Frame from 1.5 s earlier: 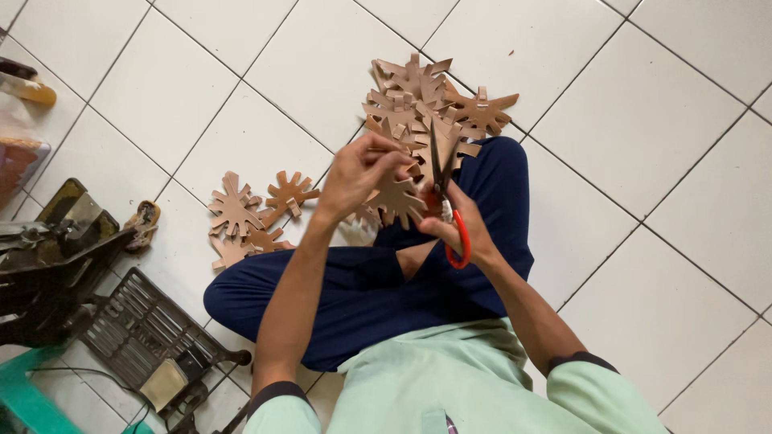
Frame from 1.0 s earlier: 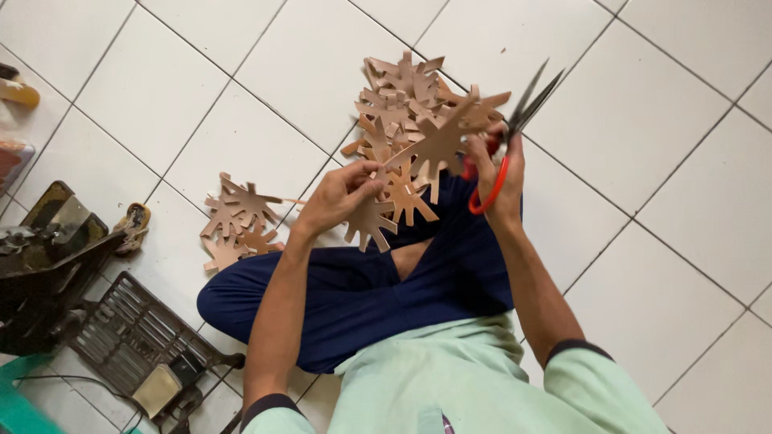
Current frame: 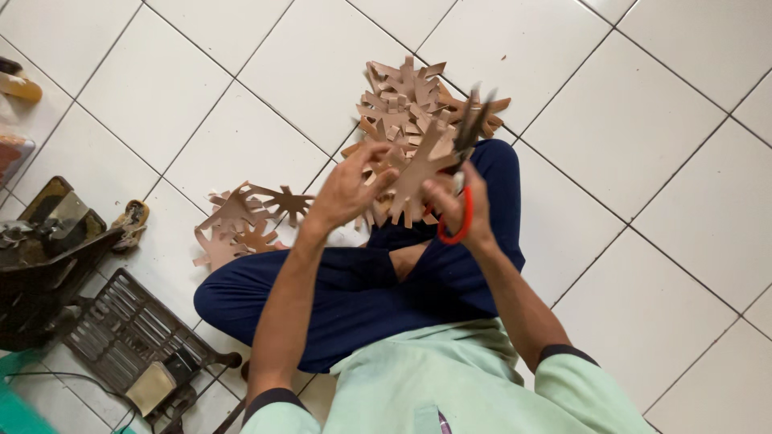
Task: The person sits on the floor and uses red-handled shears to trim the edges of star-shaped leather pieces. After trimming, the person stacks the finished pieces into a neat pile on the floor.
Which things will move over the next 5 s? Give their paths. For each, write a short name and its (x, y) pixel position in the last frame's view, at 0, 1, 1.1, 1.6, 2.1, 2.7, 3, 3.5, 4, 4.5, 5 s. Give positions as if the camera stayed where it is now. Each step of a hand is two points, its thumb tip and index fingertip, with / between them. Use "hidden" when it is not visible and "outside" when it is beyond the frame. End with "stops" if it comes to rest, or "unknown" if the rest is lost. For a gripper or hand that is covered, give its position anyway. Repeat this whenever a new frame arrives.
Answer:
red-handled shears: (458, 172) (433, 207) (432, 198) (488, 187) (435, 208) (483, 152) (471, 198) (417, 226) (423, 223) (460, 178) (493, 189)
tan star-shaped leather piece: hidden (381, 214) (398, 209) (424, 147) hidden hidden hidden hidden hidden hidden hidden
tan star-shaped leather piece: hidden hidden hidden (374, 211) (368, 212) (439, 161) (420, 180) (400, 173) (398, 162) hidden hidden
tan star-shaped leather piece: hidden hidden hidden hidden hidden (360, 242) (345, 217) (343, 222) (354, 219) (413, 189) (393, 126)
left hand: (394, 178)/(393, 163) (392, 179)/(392, 169) (399, 180)/(401, 169) (378, 191)/(381, 175) (377, 185)/(380, 176) (386, 203)/(390, 201) (370, 164)/(377, 164) (374, 175)/(375, 165) (378, 174)/(386, 157) (399, 161)/(396, 146) (387, 206)/(389, 197)
right hand: (424, 183)/(432, 166) (413, 224)/(411, 209) (406, 217)/(411, 191) (473, 176)/(472, 173) (431, 205)/(424, 218) (446, 164)/(461, 147) (454, 195)/(460, 181) (413, 230)/(404, 232) (412, 228)/(406, 228) (425, 190)/(436, 173) (484, 185)/(476, 185)

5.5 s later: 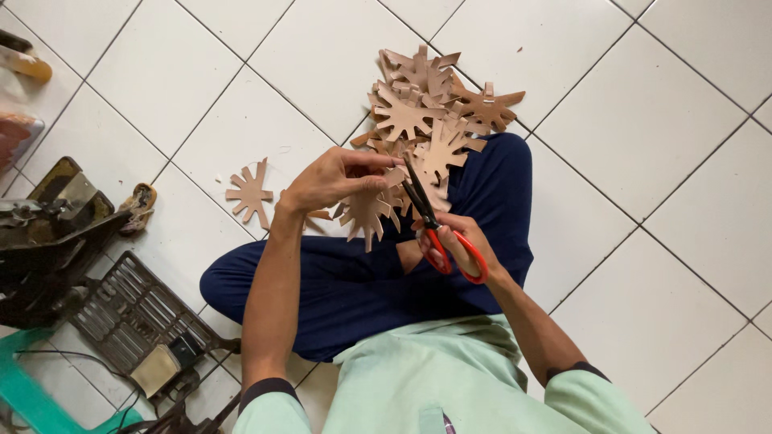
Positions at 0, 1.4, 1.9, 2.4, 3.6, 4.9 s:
red-handled shears: (432, 224) (494, 185) (441, 204) (495, 146) (451, 186) (438, 203)
brown star-shaped leather piece: hidden (372, 200) (379, 198) (444, 153) (426, 84) (426, 84)
left hand: (385, 185)/(397, 162) (388, 160)/(397, 144) (390, 164)/(401, 146) (402, 193)/(404, 159) (417, 153)/(417, 141) (409, 157)/(412, 142)
right hand: (441, 226)/(418, 230) (490, 181)/(473, 177) (441, 203)/(431, 215) (452, 162)/(464, 140) (417, 214)/(428, 181) (429, 209)/(422, 206)

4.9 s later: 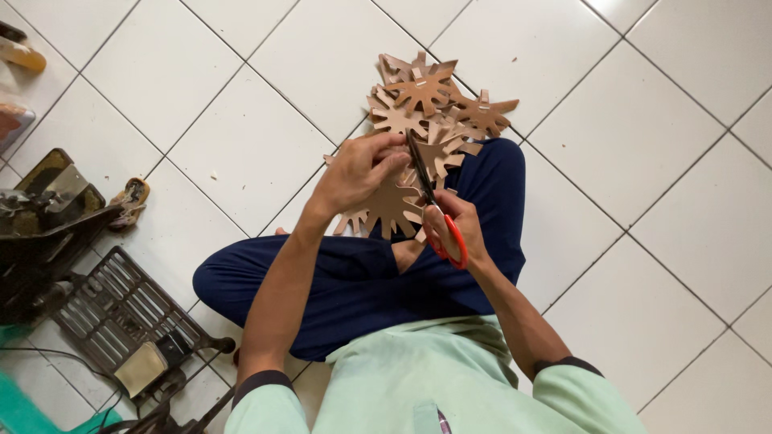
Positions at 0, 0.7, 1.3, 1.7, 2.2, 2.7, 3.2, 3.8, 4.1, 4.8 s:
red-handled shears: (433, 205) (479, 143) (429, 228) (424, 230) (453, 211) (471, 158) (556, 209) (532, 178) stops
tan star-shaped leather piece: hidden (431, 213) (431, 213) (431, 213) (431, 213) (431, 213) (431, 213) (431, 213) (406, 159) hidden
tan star-shaped leather piece: (388, 203) (429, 160) (402, 178) (417, 157) (421, 153) (449, 143) (436, 147) (407, 107) (387, 111) (332, 157)
left hand: (406, 158)/(410, 144) (382, 193)/(388, 197) (382, 165)/(390, 177) (380, 169)/(386, 183) (386, 167)/(393, 180) (189, 261)/(113, 250) (444, 192)/(430, 168) (402, 122)/(392, 129) (373, 118)/(374, 129) (335, 182)/(331, 171)
right hand: (425, 210)/(418, 208) (441, 165)/(456, 145) (435, 233)/(418, 240) (434, 230)/(416, 242) (459, 205)/(440, 223) (468, 165)/(465, 164) (553, 209)/(574, 207) (533, 160)/(544, 149) (424, 162)/(433, 140) (352, 174)/(360, 175)

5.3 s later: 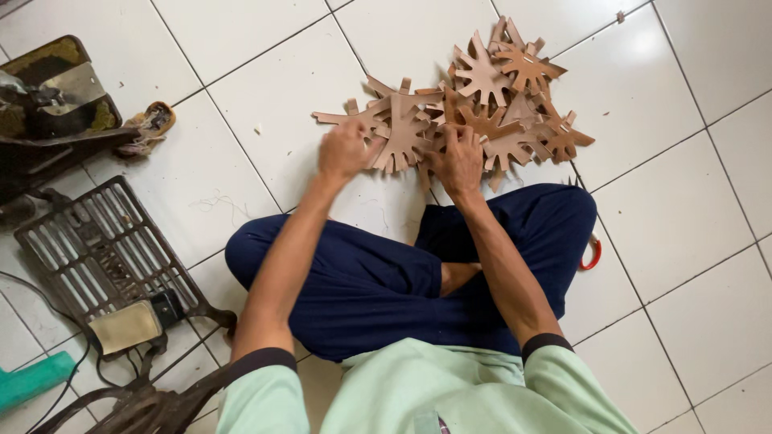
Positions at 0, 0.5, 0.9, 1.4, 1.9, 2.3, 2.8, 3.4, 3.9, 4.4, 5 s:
tan star-shaped leather piece: (358, 128) (360, 132) (353, 151) (349, 166) (323, 142) (316, 130) hidden hidden hidden hidden hidden
tan star-shaped leather piece: (398, 101) (398, 101) (398, 101) (398, 101) (398, 101) (400, 84) (319, 120) (317, 117) hidden hidden hidden
tan star-shaped leather piece: hidden (471, 146) (412, 154) (368, 150) (328, 136) (320, 127) hidden hidden hidden hidden hidden
tan star-shaped leather piece: hidden hidden hidden hidden hidden hidden (381, 123) (380, 111) (336, 127) (325, 123) (328, 123)
tan star-shaped leather piece: hidden hidden hidden hidden hidden hidden (412, 138) (412, 138) (412, 138) (344, 111) (335, 118)
left hand: (376, 139)/(360, 129) (375, 135)/(350, 106) (355, 144)/(336, 128) (342, 128)/(355, 128) (332, 133)/(322, 122) (309, 110)/(306, 103) (326, 119)/(317, 105) (320, 123)/(304, 98) (314, 110)/(317, 107) (300, 106)/(313, 104) (310, 113)/(319, 104)
right hand: (429, 151)/(445, 127) (487, 152)/(489, 148) (431, 153)/(437, 149) (394, 146)/(397, 136) (371, 122)/(388, 107) (400, 96)/(397, 83) (338, 140)/(329, 108) (396, 95)/(397, 87) (348, 112)/(354, 110) (369, 97)/(369, 92) (378, 93)/(382, 84)

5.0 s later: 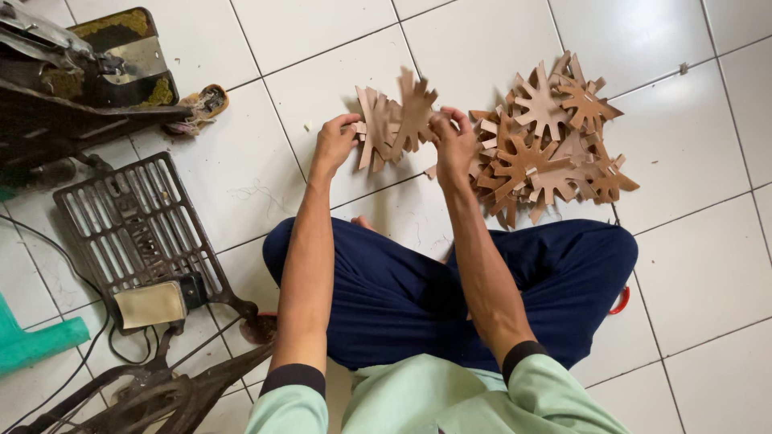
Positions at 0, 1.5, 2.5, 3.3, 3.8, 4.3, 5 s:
tan star-shaped leather piece: (414, 111) (360, 119) hidden hidden hidden hidden hidden
tan star-shaped leather piece: hidden (426, 180) (361, 115) (355, 122) stops
tan star-shaped leather piece: hidden hidden hidden hidden (428, 176) (421, 174) (442, 183)
tan star-shaped leather piece: hidden (551, 172) (551, 172) (536, 168) (543, 172) (562, 183) (558, 189)
left hand: (356, 116)/(364, 108) (409, 151)/(422, 154) (359, 111)/(338, 91) (484, 185)/(500, 142) (439, 167)/(440, 156) (417, 173)/(419, 154) (431, 183)/(438, 178)
right hand: (429, 107)/(433, 99) (423, 164)/(420, 150) (378, 115)/(385, 95) (532, 175)/(581, 152) (556, 171)/(563, 168) (589, 175)/(594, 181) (470, 182)/(478, 169)

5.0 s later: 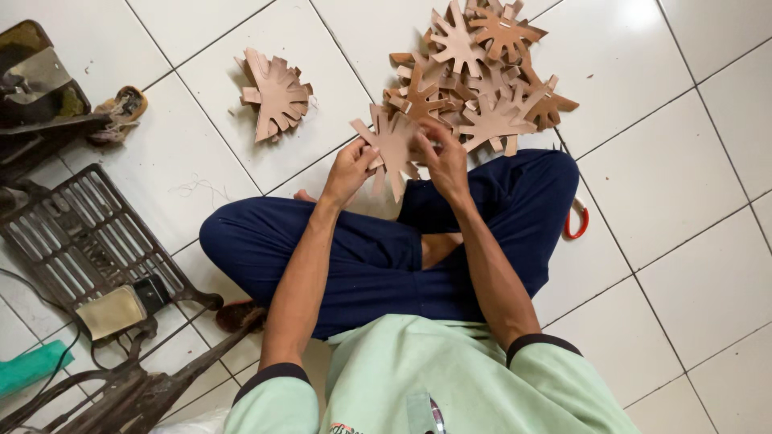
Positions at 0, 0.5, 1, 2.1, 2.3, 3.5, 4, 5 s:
tan star-shaped leather piece: (391, 143) (362, 130) (285, 98) hidden hidden hidden hidden hidden
tan star-shaped leather piece: (497, 123) (497, 123) (497, 123) (495, 125) (495, 125) (515, 117) stops
tan star-shaped leather piece: hidden hidden hidden hidden hidden (365, 144) (344, 126) (298, 104)
left hand: (379, 145)/(387, 140) (348, 151)/(344, 125) (271, 102)/(271, 86) (373, 104)/(364, 70) (425, 138)/(425, 89) (361, 141)/(354, 131) (325, 131)/(322, 118) (409, 145)/(399, 114)
right hand: (417, 136)/(423, 121) (389, 120)/(391, 112) (434, 130)/(429, 114) (461, 88)/(483, 85) (481, 148)/(512, 128) (384, 149)/(384, 131) (362, 132)/(363, 114) (440, 82)/(440, 77)

